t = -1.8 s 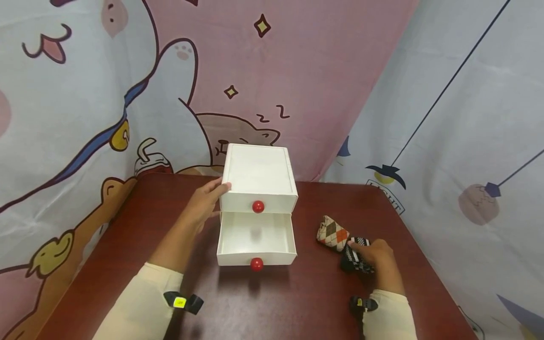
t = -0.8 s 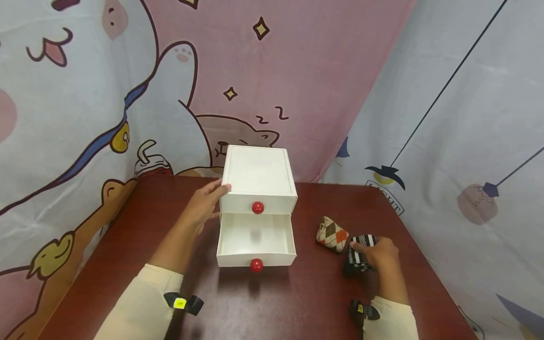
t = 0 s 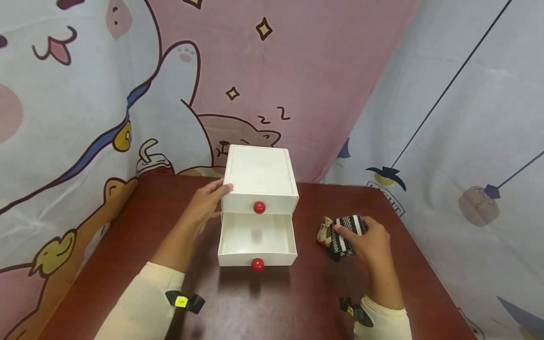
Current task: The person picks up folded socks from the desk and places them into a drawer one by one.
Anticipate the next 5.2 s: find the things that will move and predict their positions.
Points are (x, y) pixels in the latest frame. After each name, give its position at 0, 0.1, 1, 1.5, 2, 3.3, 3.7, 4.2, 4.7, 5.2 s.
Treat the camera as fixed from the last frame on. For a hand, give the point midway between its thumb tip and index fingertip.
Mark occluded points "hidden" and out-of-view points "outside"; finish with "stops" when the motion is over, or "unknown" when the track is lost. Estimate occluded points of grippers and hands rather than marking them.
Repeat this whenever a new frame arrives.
black and white striped folded socks: (346, 235) (343, 233) (296, 219) (273, 223) (263, 231) (254, 237) (254, 237) (255, 236) stops
right hand: (354, 224) (350, 222) (306, 208) (282, 211) (272, 220) (263, 227) (265, 227) (271, 226) (263, 257) (261, 272)

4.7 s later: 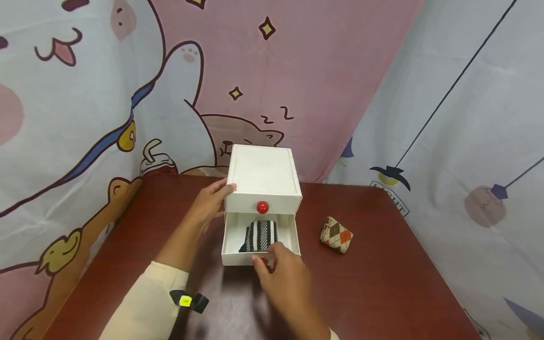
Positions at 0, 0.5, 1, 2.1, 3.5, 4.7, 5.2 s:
white drawer with red knob: (258, 255) (260, 255) (258, 244) (258, 225) stops
right hand: (266, 257) (264, 272) (263, 260) (263, 230) (261, 243) (262, 245) (262, 260)

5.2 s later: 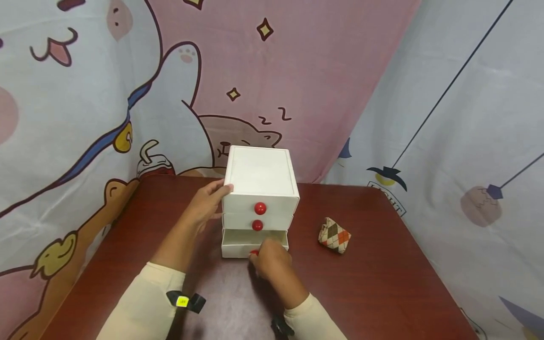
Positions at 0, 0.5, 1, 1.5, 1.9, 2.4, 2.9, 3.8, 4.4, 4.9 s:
white drawer with red knob: (254, 246) (254, 252) (255, 260) stops
right hand: (261, 261) (261, 270) (262, 282) (262, 286) (282, 278) (315, 248) (335, 233) (337, 232) (336, 237) (333, 233)

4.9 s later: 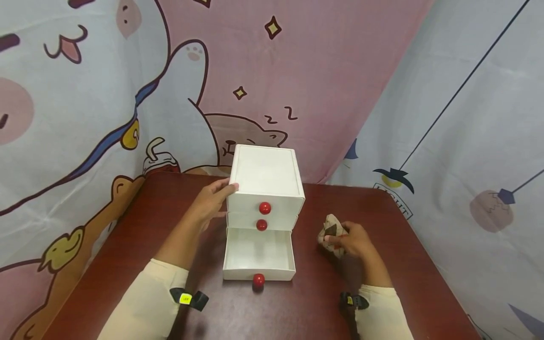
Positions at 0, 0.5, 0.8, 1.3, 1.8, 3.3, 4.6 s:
beige argyle folded socks: (333, 234) (327, 232) (316, 234) (293, 237) (272, 243) (259, 253) (263, 242)
right hand: (338, 235) (331, 232) (318, 234) (296, 239) (275, 247) (271, 249) (264, 288)

